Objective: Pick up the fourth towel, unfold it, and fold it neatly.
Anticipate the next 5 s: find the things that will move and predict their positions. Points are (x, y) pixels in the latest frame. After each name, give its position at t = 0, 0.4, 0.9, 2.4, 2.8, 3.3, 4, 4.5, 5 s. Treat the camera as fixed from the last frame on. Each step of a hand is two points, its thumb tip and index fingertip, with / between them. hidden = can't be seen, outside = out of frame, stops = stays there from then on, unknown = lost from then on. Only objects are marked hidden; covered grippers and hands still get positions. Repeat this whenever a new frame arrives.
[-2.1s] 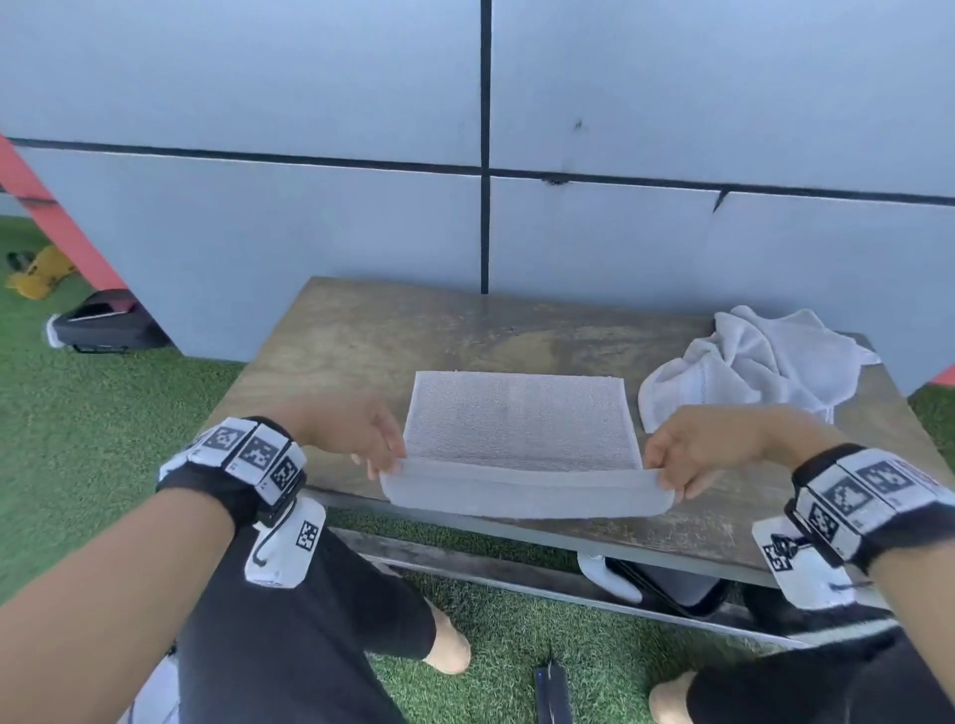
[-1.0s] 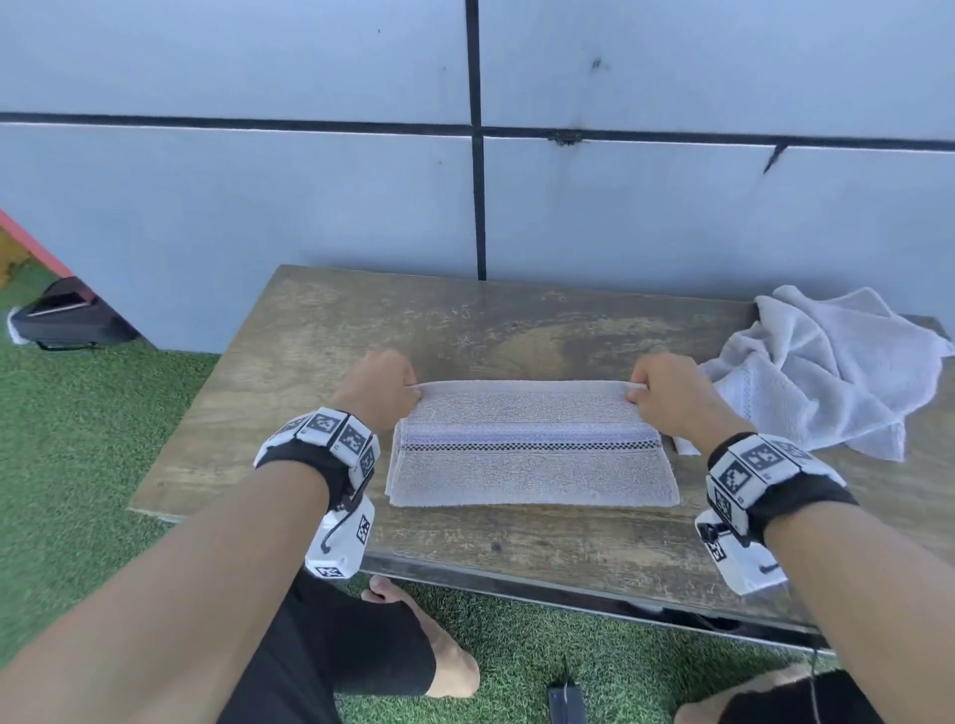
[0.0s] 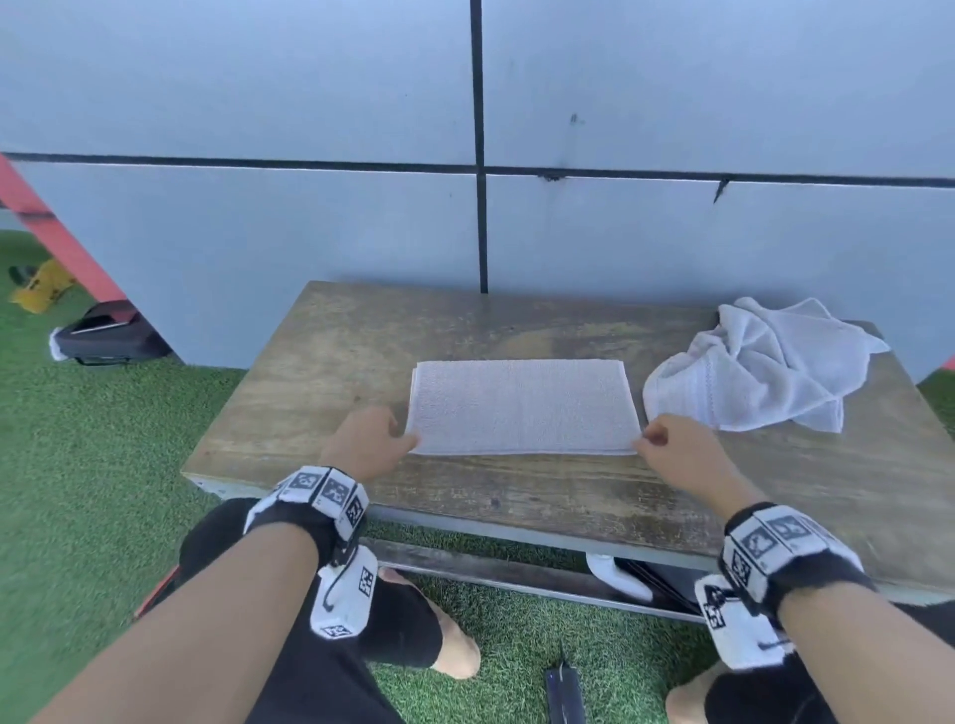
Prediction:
white towel with checkered stripe: (522, 408) (524, 407) (522, 404) (514, 412) (515, 412) (511, 414) (520, 415) (506, 418) (528, 442)
left hand: (417, 436)/(395, 445) (415, 417)/(399, 424) (414, 403)/(405, 402) (449, 388)/(445, 369) (499, 397)/(498, 368) (498, 398)/(491, 364) (481, 400)/(455, 364) (469, 417)/(429, 381) (448, 500)/(477, 451)
right hand: (635, 439)/(644, 443) (636, 417)/(657, 430) (641, 405)/(665, 421) (574, 398)/(578, 376) (511, 406)/(513, 371) (512, 405)/(521, 368) (574, 401)/(582, 369) (548, 418)/(559, 424) (583, 462)/(561, 421)

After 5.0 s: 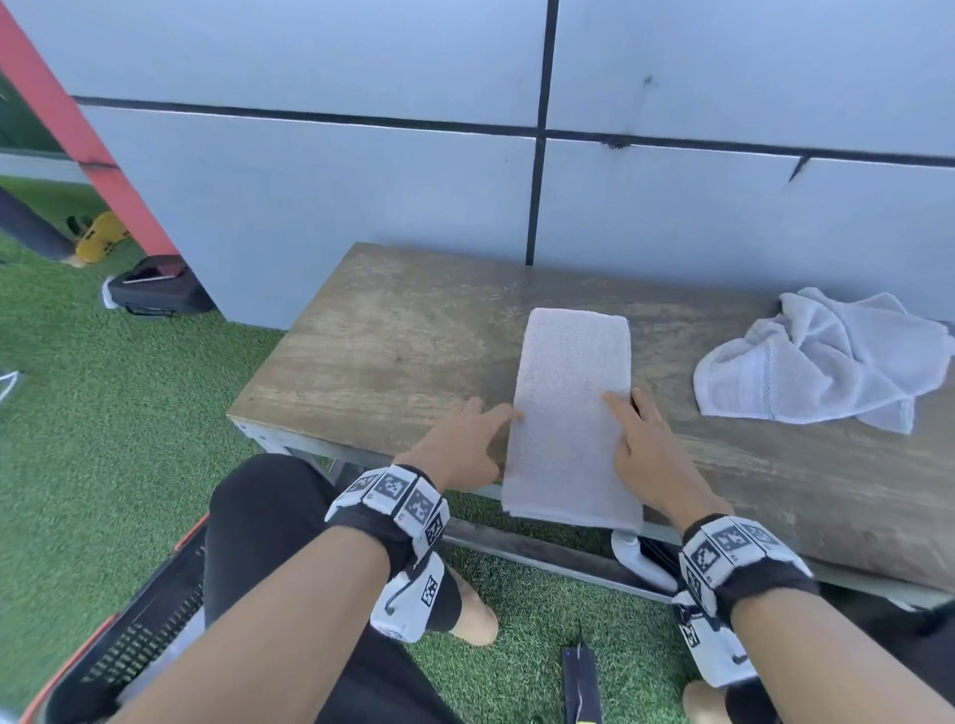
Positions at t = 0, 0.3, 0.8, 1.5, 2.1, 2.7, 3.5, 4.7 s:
white towel with checkered stripe: (571, 415) (575, 416) (580, 409) (572, 419) (562, 398) (564, 394) (571, 420) (552, 414)
left hand: (487, 464)/(519, 419) (490, 487)/(541, 421) (551, 443)/(540, 441) (532, 396)/(505, 428) (518, 360)/(506, 391) (522, 346)/(507, 377) (593, 428)/(567, 390) (627, 442)/(633, 417)
right hand: (628, 440)/(606, 397) (648, 472)/(616, 412) (636, 529)/(603, 437) (619, 423)/(611, 424) (606, 376)/(613, 402) (603, 367)/(617, 393) (652, 412)/(636, 420) (635, 451)/(623, 437)

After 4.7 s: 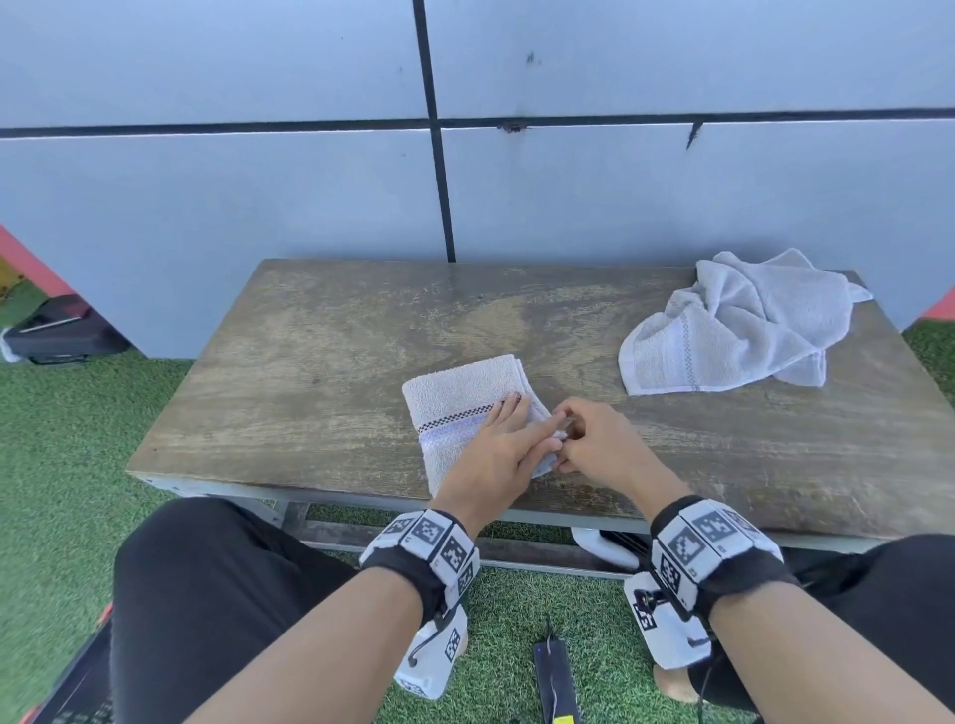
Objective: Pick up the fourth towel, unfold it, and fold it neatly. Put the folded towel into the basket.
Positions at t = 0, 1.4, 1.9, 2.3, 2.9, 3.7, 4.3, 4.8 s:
white towel with checkered stripe: (475, 418) (479, 431) (478, 436) (489, 432) (488, 437) (106, 426) (122, 709) (212, 648)
left hand: (550, 437)/(557, 409) (456, 414)/(435, 377) (441, 419)/(418, 382) (433, 417)/(407, 386) (456, 431)/(423, 428) outside outside (154, 682)/(154, 663)
right hand: (562, 444)/(549, 431) (475, 405)/(477, 364) (490, 399)/(493, 359) (512, 398)/(537, 361) (504, 427)/(521, 406) (92, 396)/(75, 343) (69, 672)/(59, 676) (174, 612)/(185, 608)

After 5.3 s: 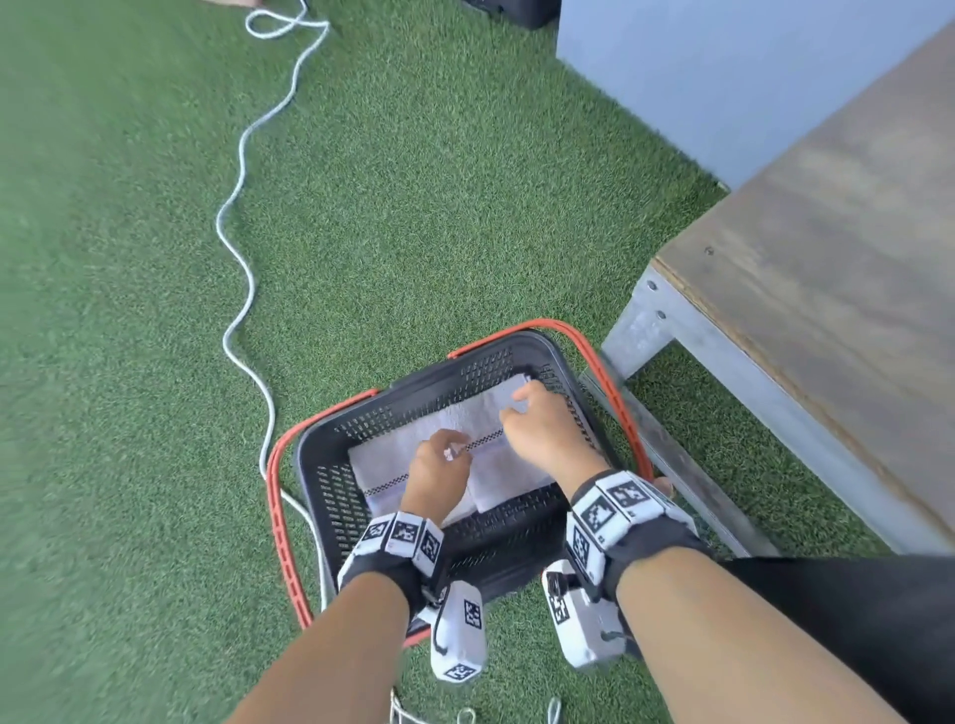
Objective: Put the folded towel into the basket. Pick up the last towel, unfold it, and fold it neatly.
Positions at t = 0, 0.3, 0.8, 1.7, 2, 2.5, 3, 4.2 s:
left hand: (465, 451)/(469, 437) (465, 379)/(477, 373) unknown
right hand: (506, 411)/(511, 396) (469, 296)/(482, 262) unknown

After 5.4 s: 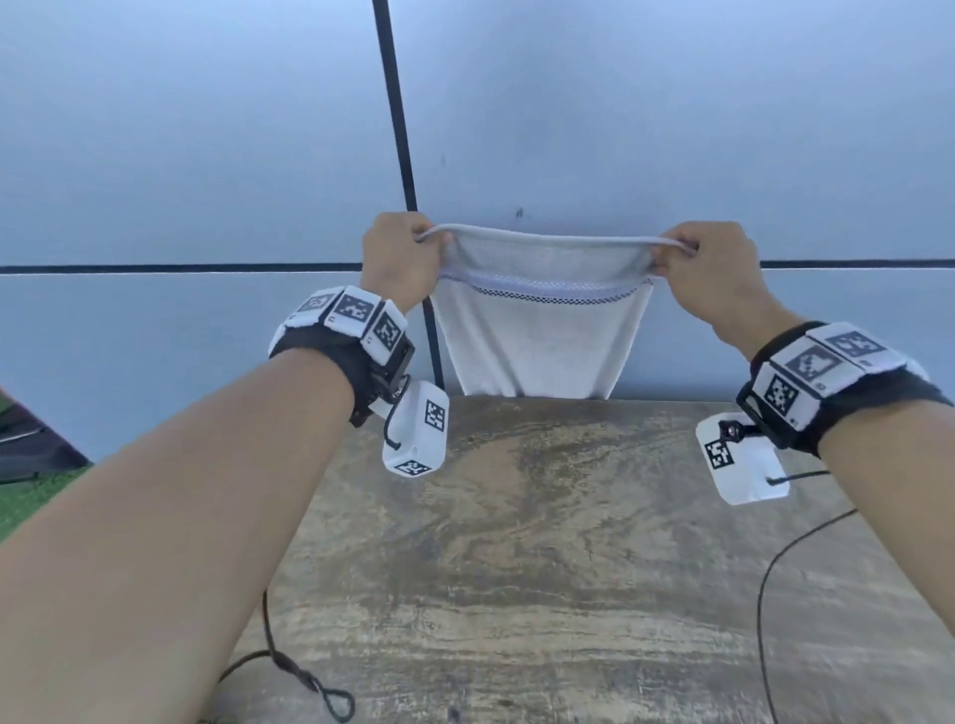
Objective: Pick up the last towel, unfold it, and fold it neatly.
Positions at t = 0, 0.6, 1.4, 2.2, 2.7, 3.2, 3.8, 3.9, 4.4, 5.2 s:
white towel with checkered stripe: (540, 311) (554, 359) (531, 512) outside (549, 667) (547, 555) (545, 549) (545, 548) (543, 540) (547, 587)
left hand: (443, 233)/(442, 251) (434, 315)/(438, 329) (387, 568)/(389, 561) outside (389, 569)/(389, 575) (424, 438)/(419, 432) (449, 432)/(442, 433) (448, 434)/(440, 436) (439, 439)/(431, 440) (393, 480)/(388, 477)
right hand: (666, 249)/(651, 261) (682, 337)/(680, 349) (698, 572)/(692, 573) outside (723, 576)/(721, 582) (658, 429)/(662, 437) (629, 436)/(628, 439) (626, 439)/(625, 439) (643, 423)/(642, 432) (728, 475)/(726, 471)

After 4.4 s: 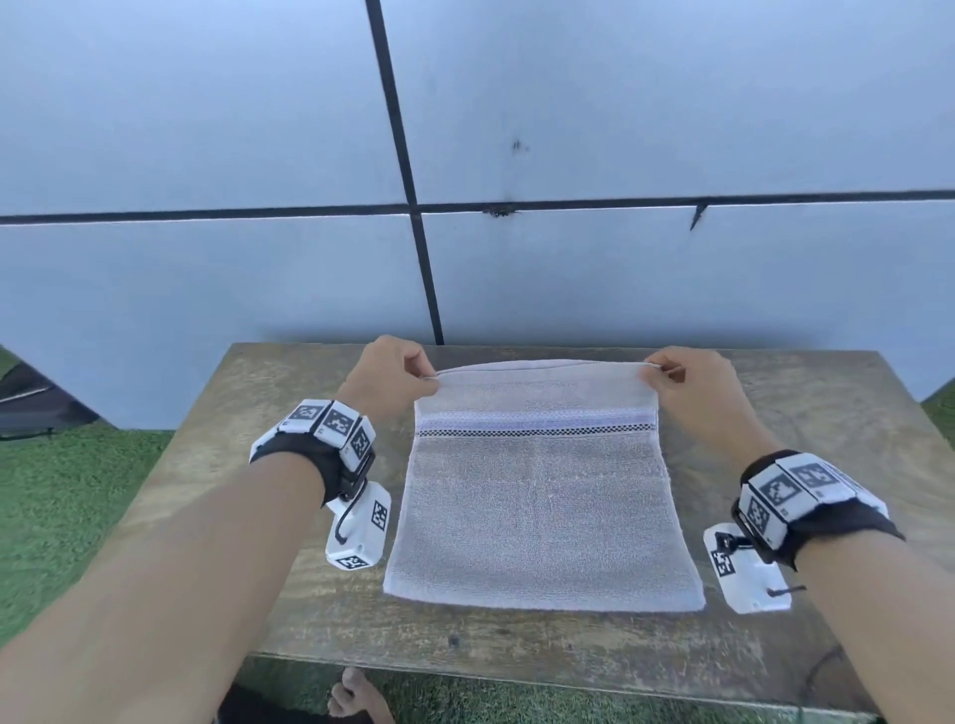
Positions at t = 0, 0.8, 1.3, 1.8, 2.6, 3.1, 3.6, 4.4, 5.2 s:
white towel with checkered stripe: (540, 485) (541, 528) (546, 478) (529, 384) (525, 591) (522, 444) (525, 428) (537, 546) (537, 478)
left hand: (435, 387)/(426, 389) (384, 426)/(379, 423) (372, 318)/(375, 323) (315, 327)/(321, 332) (383, 590)/(383, 598) (378, 349)/(381, 352) (374, 455)/(374, 456) (401, 578)/(397, 589) (429, 420)/(427, 425)
right hand: (644, 369)/(642, 378) (728, 417)/(726, 414) (766, 313)/(728, 314) (762, 335)/(740, 333) (691, 601)/(681, 605) (683, 353)/(678, 355) (685, 462)/(682, 461) (692, 583)/(685, 592) (636, 421)/(632, 425)

